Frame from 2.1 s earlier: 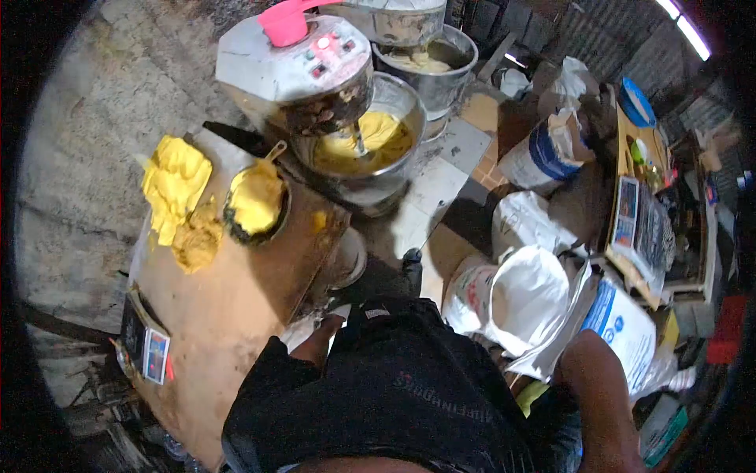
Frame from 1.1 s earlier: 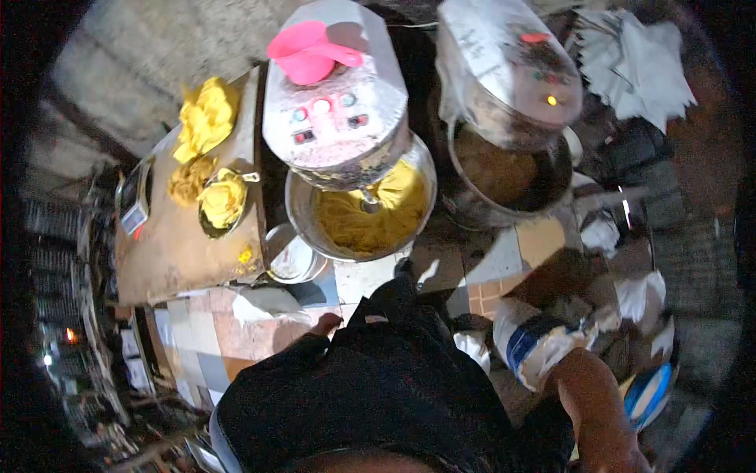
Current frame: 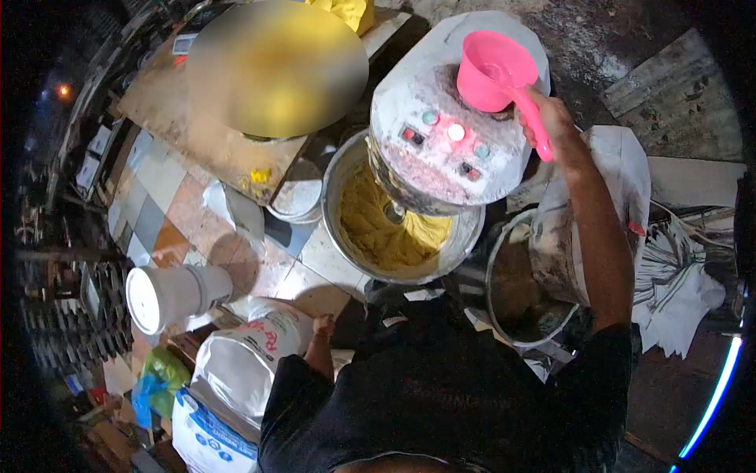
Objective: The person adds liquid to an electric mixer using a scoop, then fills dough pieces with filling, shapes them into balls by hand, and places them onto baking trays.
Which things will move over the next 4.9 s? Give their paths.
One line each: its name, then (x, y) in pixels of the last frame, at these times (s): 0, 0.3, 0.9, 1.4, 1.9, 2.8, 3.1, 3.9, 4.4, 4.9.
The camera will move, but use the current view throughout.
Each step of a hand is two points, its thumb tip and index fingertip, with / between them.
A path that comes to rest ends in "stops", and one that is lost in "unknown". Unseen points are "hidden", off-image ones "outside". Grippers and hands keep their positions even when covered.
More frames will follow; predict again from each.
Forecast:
pink plastic scoop: (497, 73) (554, 157) (538, 312) (532, 315) (523, 315) (516, 317) (511, 317) (512, 319) (504, 317) (502, 317)
left hand: (330, 310)/(334, 310) (356, 316)/(353, 315) (402, 333)/(392, 336) (404, 318)/(398, 320) (400, 331)/(396, 331) (399, 330)/(398, 329) (399, 331)/(389, 328) (403, 331)/(395, 329) (402, 331)/(393, 330) (409, 329)/(400, 328)
right hand: (528, 84)/(520, 106) (595, 196)/(581, 212) (562, 331)/(551, 329) (554, 333)/(543, 338) (546, 330)/(535, 338) (542, 331)/(531, 338) (539, 332)/(525, 337) (541, 334)/(529, 334) (534, 334)/(522, 335) (534, 333)/(523, 332)

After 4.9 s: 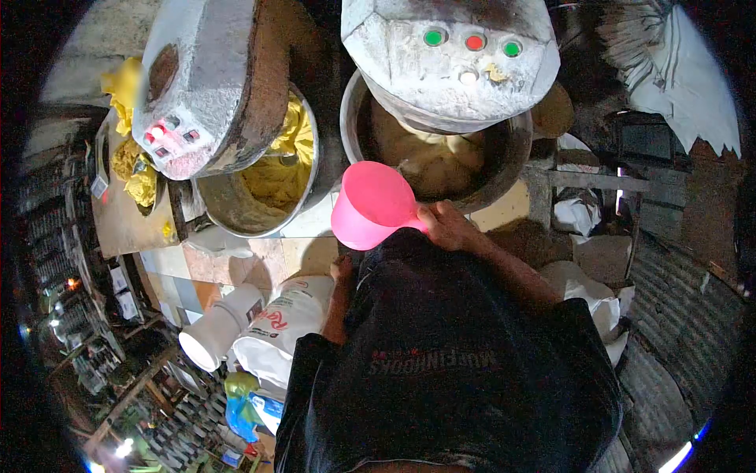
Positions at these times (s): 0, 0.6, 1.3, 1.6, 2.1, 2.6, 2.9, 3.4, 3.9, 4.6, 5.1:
pink plastic scoop: (373, 206) (372, 207) (322, 195) (175, 141) (137, 78) (77, 196) hidden hidden hidden hidden hidden
left hand: (353, 251)/(348, 253) (352, 251)/(347, 254) (323, 261)/(323, 263) (323, 289)/(328, 291) (317, 308)/(322, 310) (270, 292)/(275, 293) (250, 303)/(256, 305) (143, 389)/(143, 387) (124, 435)/(119, 441) (89, 388)/(84, 393) (83, 371)/(78, 373)
right hand: (418, 208)/(417, 210) (421, 212)/(412, 207) (357, 197)/(373, 199) (181, 161)/(212, 153) (136, 60)/(147, 69) (56, 198)/(57, 179) (89, 195)/(90, 185) (77, 331)/(76, 327) (84, 380)/(82, 384) (76, 339)/(74, 341) (72, 326)/(69, 327)

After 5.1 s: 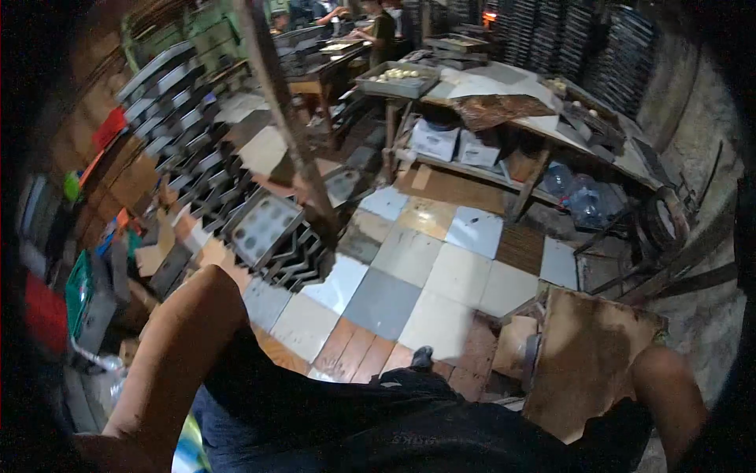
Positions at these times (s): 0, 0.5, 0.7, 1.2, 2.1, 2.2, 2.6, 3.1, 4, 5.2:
pale dough ball: hidden (383, 84) (383, 84) (383, 84) (383, 84) (383, 84) (383, 84) (466, 67) (492, 105) (488, 89)
thin metal filling spatula: hidden hidden hidden hidden hidden hidden hidden (525, 109) (525, 109) (508, 102)
right hand: (620, 423)/(658, 373) (641, 173)/(647, 141) (627, 124)/(630, 101) (562, 57)/(562, 43) (506, 23)/(508, 13) (519, 30)/(524, 25) (543, 65)/(541, 66) (468, 71)/(466, 66) (493, 94)/(490, 100) (513, 98)/(513, 101)

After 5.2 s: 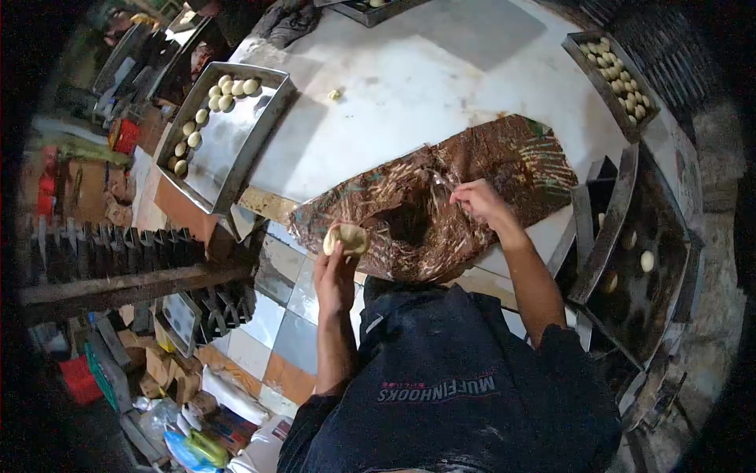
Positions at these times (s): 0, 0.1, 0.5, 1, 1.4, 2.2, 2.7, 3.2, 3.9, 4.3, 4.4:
pale dough ball: (346, 240) (364, 232) (403, 227) (360, 276) (287, 386) (398, 428) (562, 360) (625, 309) (628, 302) stops
thin metal filling spatula: (446, 187) (438, 215) (444, 231) (478, 272) (478, 272) (478, 272) (478, 272) (478, 272) (478, 272) hidden hidden
left hand: (337, 243)/(339, 223) (354, 232)/(359, 214) (388, 217)/(401, 209) (378, 309)/(338, 267) (291, 402)/(282, 385) (417, 455)/(390, 430) (573, 364)/(574, 356) (564, 358)/(574, 341) (217, 113)/(223, 114) unknown
right hand: (459, 187)/(457, 193) (460, 202)/(455, 215) (470, 250)/(466, 231) (363, 303)/(370, 286) (292, 403)/(293, 385) (414, 443)/(414, 437) (581, 395)/(591, 380) (620, 318)/(631, 300) (599, 301)/(608, 298) unknown

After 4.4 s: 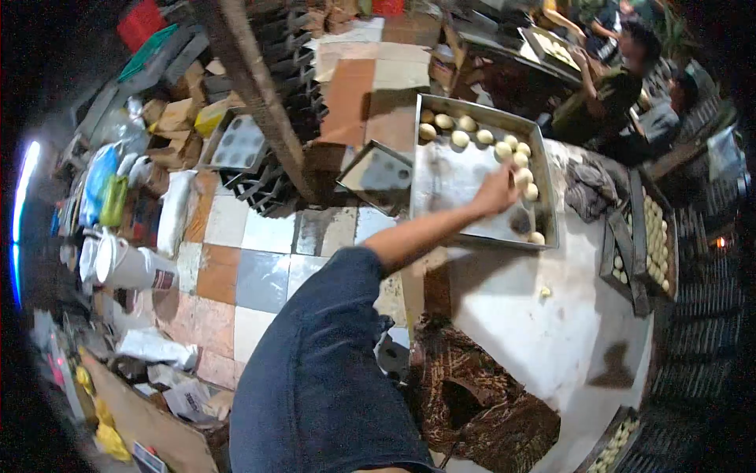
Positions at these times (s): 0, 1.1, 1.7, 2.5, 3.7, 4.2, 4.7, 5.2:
pale dough ball: (510, 177) (387, 424) (374, 436) (430, 368) (457, 410) (421, 409) (323, 418) (313, 454)
thin metal filling spatula: hidden hidden hidden (479, 424) (462, 428) (443, 457) stops
left hand: (525, 186)/(515, 164) (355, 465)/(374, 445) (361, 429)/(364, 442) (438, 382)/(449, 363) (464, 409)/(465, 412) (418, 417)/(438, 411) (298, 444)/(312, 409) (316, 463)/(326, 470)
right hand: outside/(555, 471) (390, 437)/(389, 418) (420, 442)/(423, 439) (472, 445)/(483, 433) (462, 449)/(474, 439) (443, 458)/(433, 443) (310, 447)/(323, 448) outside

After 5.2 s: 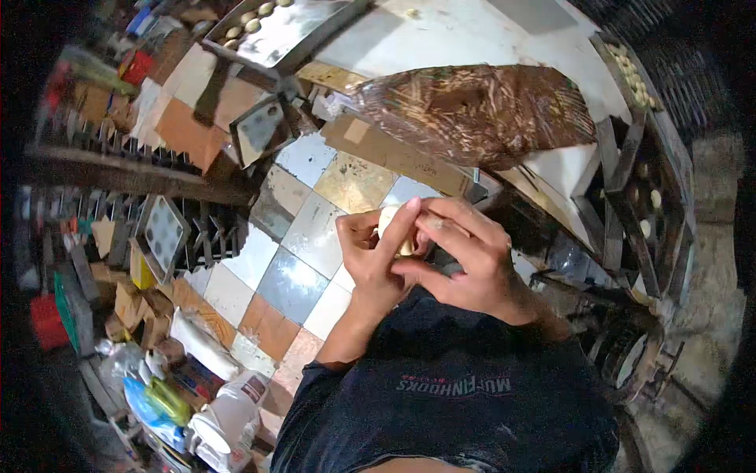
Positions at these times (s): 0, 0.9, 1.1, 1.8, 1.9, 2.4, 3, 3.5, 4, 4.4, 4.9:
pale dough ball: (396, 228) (650, 189) (642, 194) (653, 178) (659, 157) hidden hidden hidden hidden hidden (650, 138)
pale dough ball: (252, 25) (252, 25) (252, 25) (252, 25) (252, 25) (252, 25) (259, 23) (498, 43) (557, 118) (370, 221) (429, 178)
thin metal filling spatula: (528, 179) (528, 179) (528, 179) (528, 179) (528, 179) (528, 179) (528, 179) (528, 179) (525, 173) (522, 169) (519, 163)
left hand: (410, 231)/(407, 197) (685, 217)/(676, 150) (688, 214)/(680, 201) (664, 199)/(661, 187) (655, 174)/(651, 156) (420, 89)/(413, 91) (263, 16)/(255, 26) (507, 68)/(483, 15) (557, 125)/(524, 77) (373, 218)/(388, 212) (419, 175)/(430, 160)
right hand: (413, 245)/(415, 213) (676, 206)/(685, 196) (666, 210)/(662, 203) (675, 173)/(669, 166) (674, 149)/(668, 145) (663, 127)/(668, 116) (659, 120)/(660, 130) (493, 55)/(490, 50) (560, 110)/(540, 97) (376, 199)/(367, 182) (527, 172)/(530, 161)

